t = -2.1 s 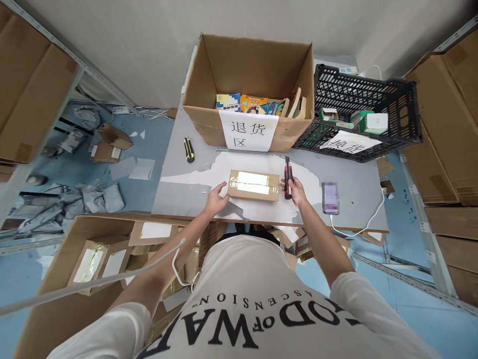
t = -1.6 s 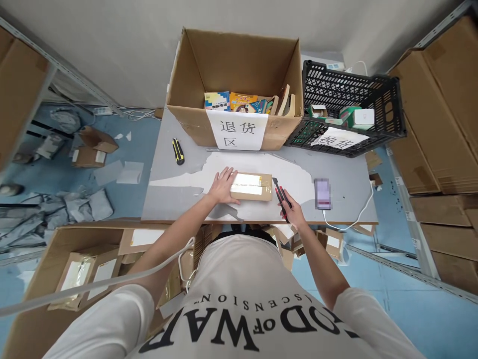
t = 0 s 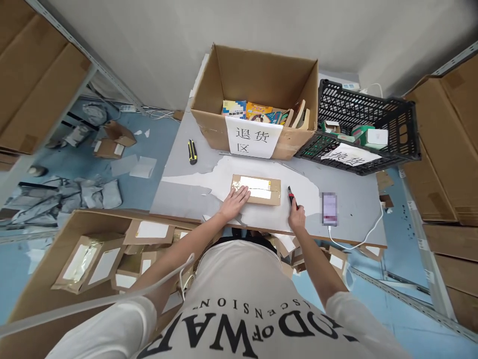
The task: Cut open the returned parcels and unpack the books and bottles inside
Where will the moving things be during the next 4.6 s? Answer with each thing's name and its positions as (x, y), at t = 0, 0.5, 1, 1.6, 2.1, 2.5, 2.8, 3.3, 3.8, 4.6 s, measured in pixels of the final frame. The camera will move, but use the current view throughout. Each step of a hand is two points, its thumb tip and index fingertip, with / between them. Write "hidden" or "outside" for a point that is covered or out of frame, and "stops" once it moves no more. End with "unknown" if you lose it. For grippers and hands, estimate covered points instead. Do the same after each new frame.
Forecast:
red and black utility knife: (292, 198) (291, 196) (289, 210) stops
left hand: (240, 202)/(251, 194) (237, 204)/(250, 196) (240, 205)/(251, 197) (239, 202)/(243, 183) (232, 200)/(238, 180) (227, 196)/(237, 181) (252, 199)/(249, 197) (254, 202)/(245, 178) (241, 210)/(230, 176) (246, 215)/(238, 184)
right hand: (294, 211)/(295, 199) (284, 195)/(289, 181) (263, 181)/(264, 178) (268, 172)/(271, 161) (265, 209)/(257, 205) (267, 218)/(257, 209) (263, 195)/(261, 199) (263, 202)/(277, 182) (272, 207)/(284, 182) (261, 198)/(259, 199)

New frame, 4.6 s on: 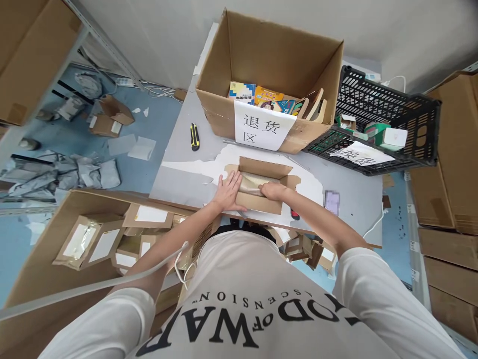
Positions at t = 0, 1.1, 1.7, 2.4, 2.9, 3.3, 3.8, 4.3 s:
small taped cardboard parcel: (262, 185) (285, 188) stops
yellow book with blue spine: (254, 184) (258, 180) (252, 174) (241, 176) (181, 189) (179, 181) (243, 187) (285, 181)
white translucent wrapping sheet: (254, 184) (262, 181) (255, 171) (245, 156) (203, 124) (200, 141) (195, 166) (195, 166)
left hand: (248, 208)/(241, 176) (255, 190)/(250, 176) (237, 181)/(242, 173) (219, 198)/(220, 185) (157, 214)/(161, 201) (159, 211)/(164, 194) (220, 203)/(227, 186) (247, 201)/(248, 180)
right hand: (264, 192)/(262, 192) (279, 193)/(270, 192) (271, 202)/(262, 190) (262, 184)/(265, 168) (247, 137)/(255, 124) unknown

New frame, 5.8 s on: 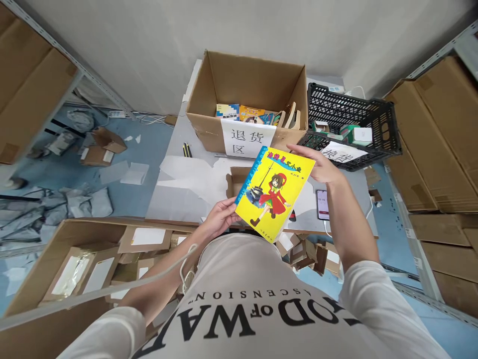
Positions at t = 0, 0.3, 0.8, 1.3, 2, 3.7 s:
yellow book with blue spine: (273, 193) (260, 180) (265, 186) (264, 187) (259, 185) (258, 119)
left hand: (238, 206)/(242, 199) (243, 209)/(248, 202) (247, 211)/(245, 207) (247, 210)/(245, 207) (246, 211)/(248, 210) (222, 206)/(221, 207)
right hand: (294, 167)/(286, 149) (286, 162)/(280, 156) (276, 158)/(271, 160) (282, 161)/(274, 150) (277, 160)/(271, 158) (266, 109)/(269, 109)

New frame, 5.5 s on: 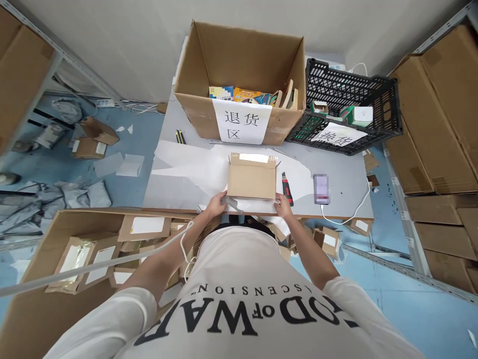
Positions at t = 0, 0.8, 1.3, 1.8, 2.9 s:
red and black utility knife: (287, 189) (287, 189) (287, 186) (268, 173) (292, 187)
left hand: (228, 202)/(229, 192) (232, 180)/(229, 181) (242, 190)/(230, 184) (241, 190)/(230, 185) unknown
right hand: (274, 201)/(274, 194) (278, 183)/(279, 188) (284, 192)/(289, 190) (275, 184)/(269, 172) (301, 192)/(291, 187)

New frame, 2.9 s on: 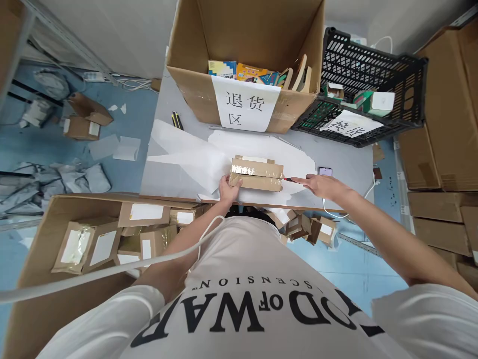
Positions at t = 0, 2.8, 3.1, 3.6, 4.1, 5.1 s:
small taped cardboard parcel: hidden (422, 354) (329, 311) (300, 247) (302, 233) hidden
white translucent wrapping sheet: (187, 155) (353, 209) (309, 242) hidden hidden hidden
right hand: (305, 186)/(295, 180) outside (323, 350)/(327, 345) (302, 270)/(301, 266) (310, 252)/(309, 250) (238, 181)/(237, 171)

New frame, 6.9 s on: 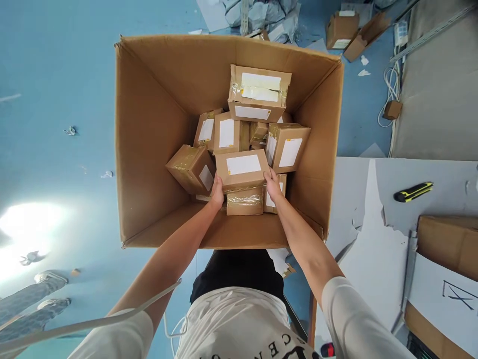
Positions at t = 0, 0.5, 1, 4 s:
small cardboard parcel with white label: (243, 169) (281, 226) (394, 334) (359, 310)
right hand: (265, 171)/(266, 165) (319, 267)/(326, 223) outside/(393, 345) (334, 332)/(345, 327)

